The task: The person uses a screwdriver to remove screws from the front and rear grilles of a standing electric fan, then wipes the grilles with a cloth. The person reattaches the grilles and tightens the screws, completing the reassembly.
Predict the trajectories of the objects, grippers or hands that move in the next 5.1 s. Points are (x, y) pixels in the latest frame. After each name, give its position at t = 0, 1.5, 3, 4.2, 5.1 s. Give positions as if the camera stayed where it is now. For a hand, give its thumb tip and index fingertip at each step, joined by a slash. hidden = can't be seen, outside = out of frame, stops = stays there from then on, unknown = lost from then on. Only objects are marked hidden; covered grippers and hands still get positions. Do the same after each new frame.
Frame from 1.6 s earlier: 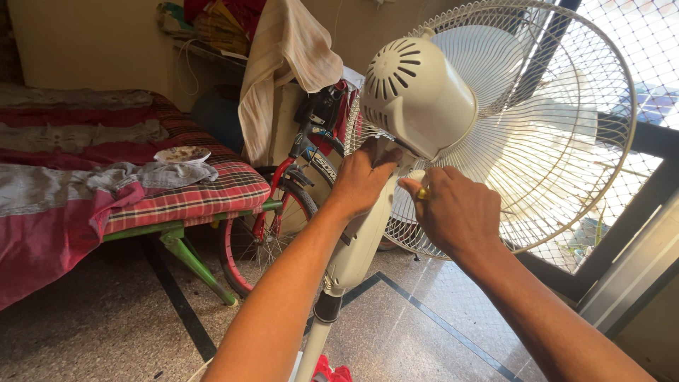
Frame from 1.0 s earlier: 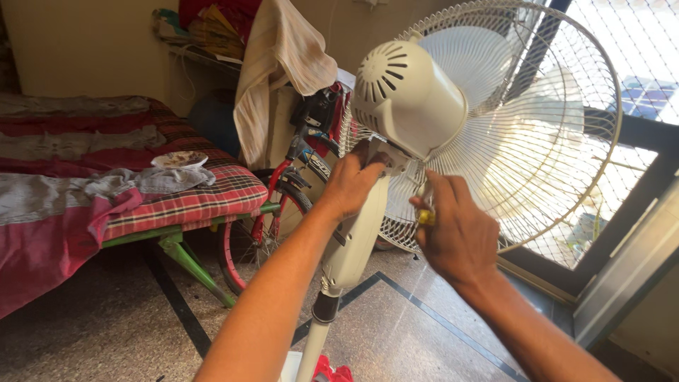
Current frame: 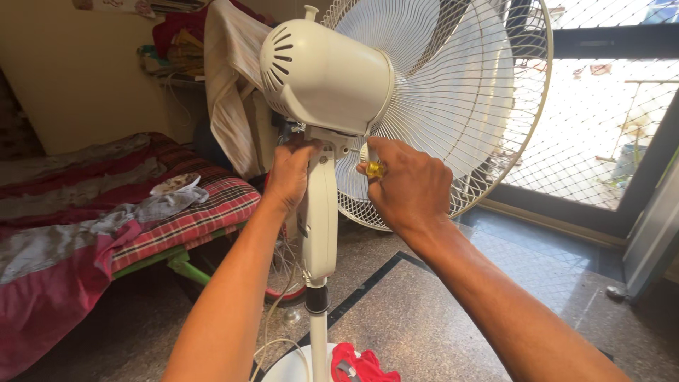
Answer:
yellow-handled screwdriver: (373, 169) (352, 167) (352, 171) (354, 166) (355, 173)
white knob bolt: (365, 153) (349, 152) (352, 146) (345, 152) (349, 156)
left hand: (315, 147)/(322, 143) (317, 143)/(328, 141) (339, 105)/(330, 101) (330, 106)/(325, 101) (330, 107)/(324, 105)
right hand: (366, 168)/(371, 147) (357, 161)/(358, 157) (348, 165)/(356, 151) (337, 170)/(359, 156) (350, 172)/(358, 155)

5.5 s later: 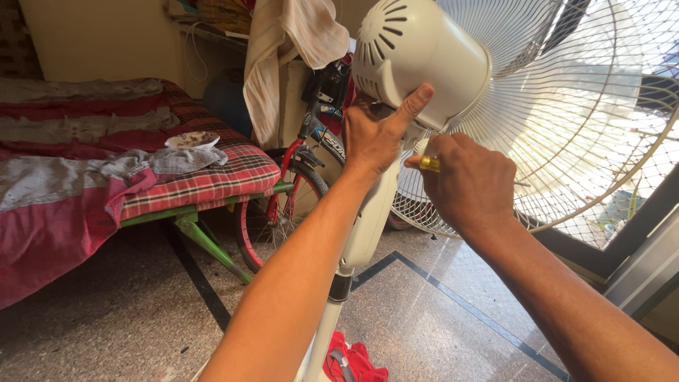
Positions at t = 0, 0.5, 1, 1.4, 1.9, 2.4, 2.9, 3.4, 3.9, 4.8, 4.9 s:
white pedestal fan: (424, 64) (426, 64) (425, 64) (430, 60) (427, 63) (423, 70) (427, 66) (432, 61) (443, 67) (439, 67) (435, 66)
yellow-handled screwdriver: (428, 163) (422, 169) (426, 155) (435, 166) (419, 239) (385, 259) (390, 261) (416, 262) (442, 243) (436, 233) (436, 232)
white knob bolt: (423, 145) (429, 138) (426, 142) (433, 153) (410, 217) hidden hidden hidden (438, 231) (427, 224) (428, 221)
left hand: (431, 96)/(413, 91) (431, 96)/(414, 95) (431, 97)/(413, 92) (436, 95)/(415, 89) (396, 152)/(380, 130) (368, 214)/(372, 196) (383, 220)/(371, 199) (415, 223)/(355, 199) (414, 235)/(369, 206) (408, 247)/(367, 206) (407, 247)/(368, 209)
right hand: (409, 160)/(437, 159) (426, 157)/(433, 144) (407, 146)/(445, 166) (413, 158)/(450, 175) (399, 218)/(414, 198) (374, 245)/(389, 225) (382, 247)/(392, 231) (404, 247)/(412, 237) (419, 226)/(425, 221) (410, 221)/(420, 216) (410, 219)/(422, 211)

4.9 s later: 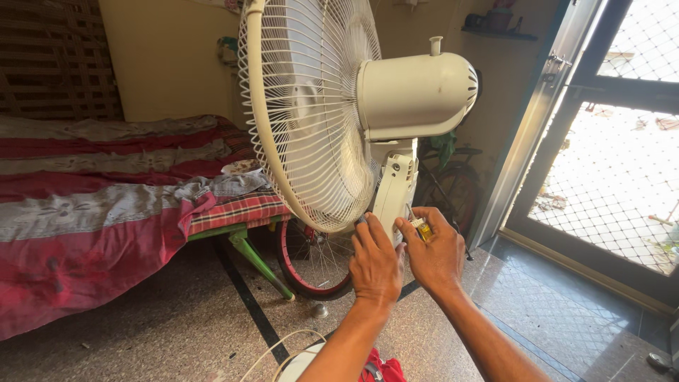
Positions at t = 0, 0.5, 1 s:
yellow-handled screwdriver: (423, 230) (419, 225) (423, 216)
white knob bolt: (416, 222) (408, 215) (407, 206)
left hand: (403, 247)/(366, 213) (394, 268)/(369, 226) (393, 263)/(359, 227)
right hand: (400, 219)/(412, 214) (393, 215)/(407, 204) (388, 214)/(414, 196)

